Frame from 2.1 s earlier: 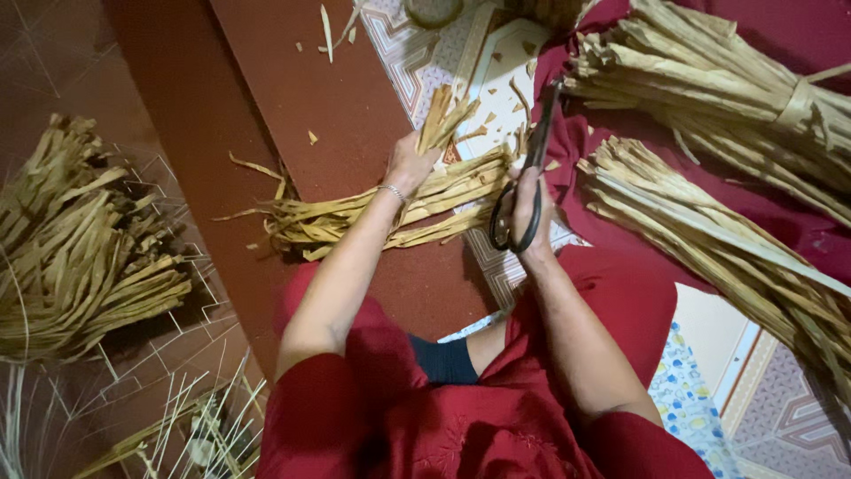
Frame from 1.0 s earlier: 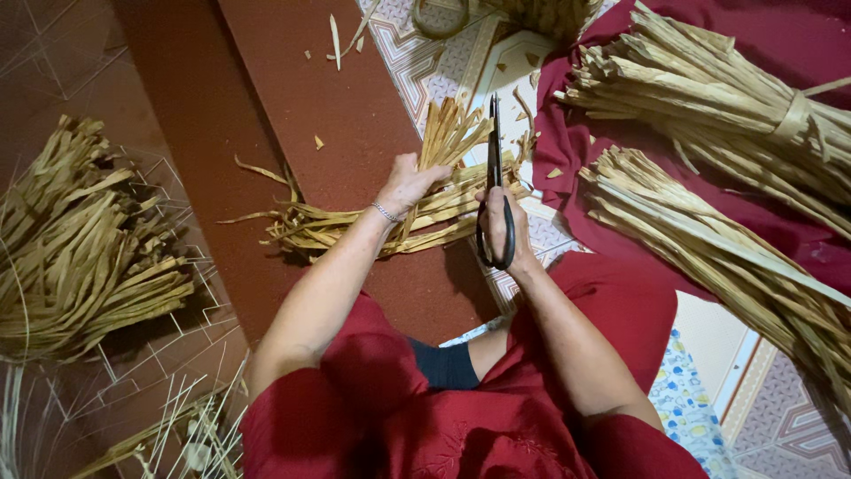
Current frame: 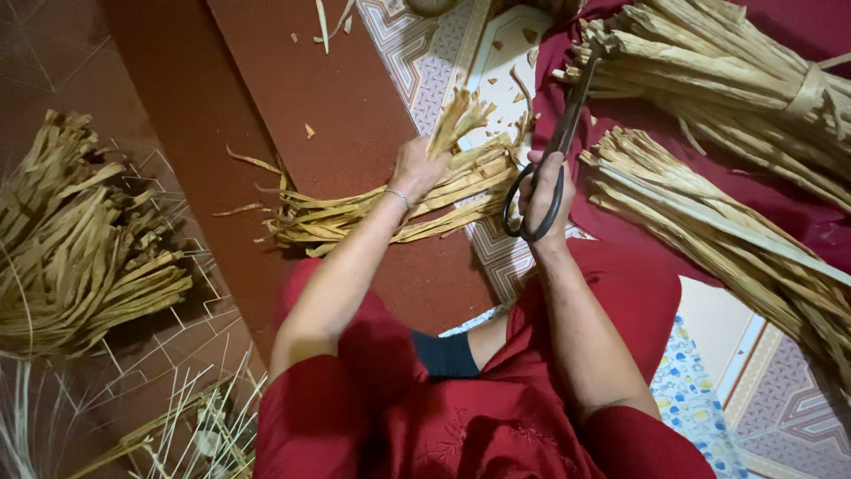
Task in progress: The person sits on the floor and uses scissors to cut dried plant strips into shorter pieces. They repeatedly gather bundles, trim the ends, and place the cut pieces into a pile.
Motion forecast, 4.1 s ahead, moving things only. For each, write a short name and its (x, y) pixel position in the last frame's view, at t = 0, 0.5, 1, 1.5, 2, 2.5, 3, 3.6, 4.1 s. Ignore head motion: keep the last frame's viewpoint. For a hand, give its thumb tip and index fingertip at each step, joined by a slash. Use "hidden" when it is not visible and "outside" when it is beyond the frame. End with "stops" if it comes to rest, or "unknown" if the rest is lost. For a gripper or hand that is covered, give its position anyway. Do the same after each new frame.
large black scissors: (557, 150) (549, 145) (492, 166) (499, 162) (571, 145) (533, 148) (490, 163) (540, 153) (564, 136)
left hand: (447, 158)/(442, 155) (449, 164)/(448, 159) (445, 141)/(443, 143) (450, 142)/(448, 146) (469, 156)/(456, 146) (445, 137)/(440, 126) (446, 146)/(445, 146) (451, 146)/(447, 141) (458, 150)/(454, 134)
right hand: (559, 155)/(532, 159) (548, 155)/(526, 155) (491, 179)/(485, 192) (500, 170)/(485, 179) (583, 145)/(543, 149) (530, 157)/(511, 164) (492, 176)/(484, 193) (545, 160)/(517, 162) (566, 149)/(533, 152)

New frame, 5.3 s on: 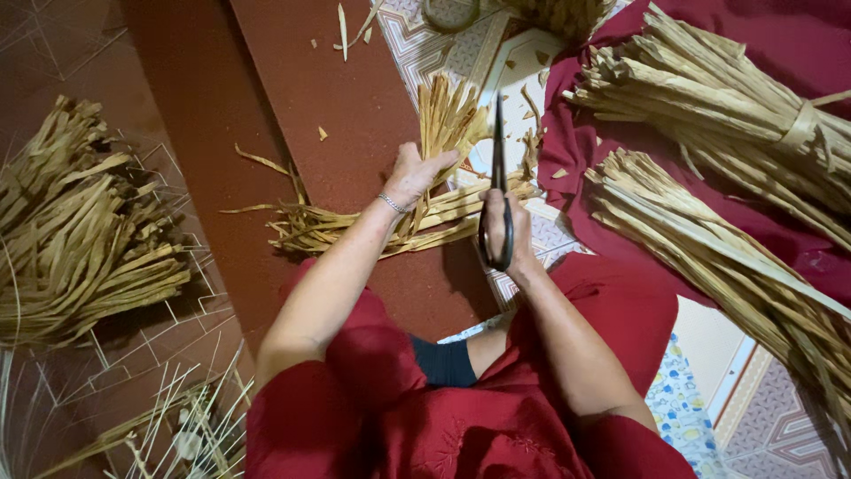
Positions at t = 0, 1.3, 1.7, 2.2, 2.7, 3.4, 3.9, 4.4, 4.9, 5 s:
large black scissors: (499, 178) (496, 179) (499, 177) (498, 180) (583, 163) (579, 156) (502, 180) (561, 152) (552, 149) (551, 148)
bundle of dried plant strips: (418, 178) (416, 177) (417, 178) (421, 182) (400, 160) (384, 170) stops
small bunch of dried plant strips: hidden hidden hidden hidden hidden hidden (420, 192) (439, 210) stops
left hand: (455, 155)/(453, 153) (449, 151)/(447, 140) (455, 160)/(452, 150) (459, 167)/(458, 159) (448, 118)/(430, 96) (471, 189)/(467, 189) (459, 162)/(452, 157) (485, 194)/(488, 183) (487, 187)/(493, 186) (492, 190)/(498, 185)
right hand: (496, 192)/(485, 199) (497, 193)/(491, 203) (498, 192)/(494, 198) (496, 194)/(486, 195) (589, 169)/(556, 166) (562, 161)/(558, 166) (504, 194)/(486, 193) (523, 171)/(539, 146) (507, 181)/(527, 151) (505, 182)/(526, 150)

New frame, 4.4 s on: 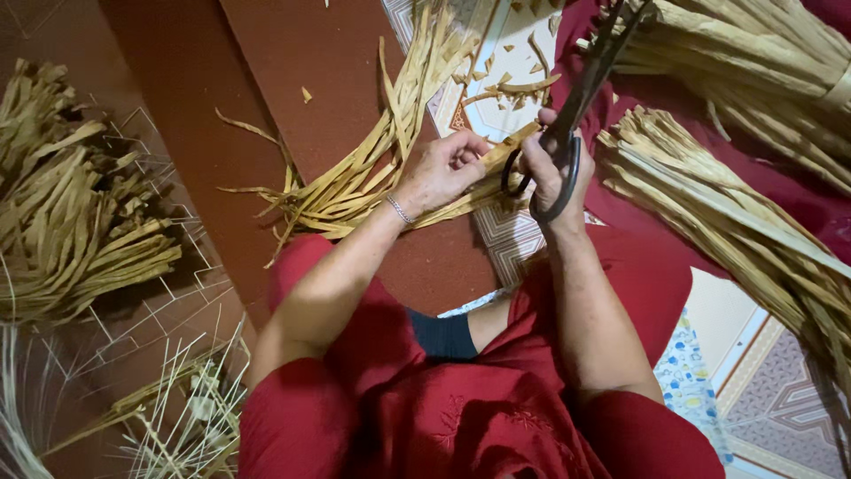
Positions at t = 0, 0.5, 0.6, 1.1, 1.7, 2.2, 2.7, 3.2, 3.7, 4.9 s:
large black scissors: (569, 120) (561, 117) (559, 115) (509, 136) (486, 149) (508, 144) (622, 120) (546, 122) (506, 142) (564, 131)
small bunch of dried plant strips: (439, 184) (439, 190) (438, 188) (423, 174) (422, 172) (429, 171) (433, 188) (435, 166) (422, 169) (423, 161)
left hand: (487, 167)/(490, 155) (489, 159)/(495, 158) (495, 162)/(500, 157) (472, 131)/(474, 125) (462, 117)/(459, 120) (461, 109)/(462, 113) (496, 172)/(487, 152) (478, 117)/(478, 110) (470, 125)/(462, 112) (459, 110)/(456, 108)
right hand: (528, 141)/(545, 114) (511, 152)/(533, 119) (509, 153)/(532, 118) (492, 168)/(501, 147) (475, 188)/(496, 148) (495, 176)/(506, 163) (620, 123)/(595, 118) (533, 150)/(530, 132) (498, 182)/(501, 146) (555, 156)/(551, 155)

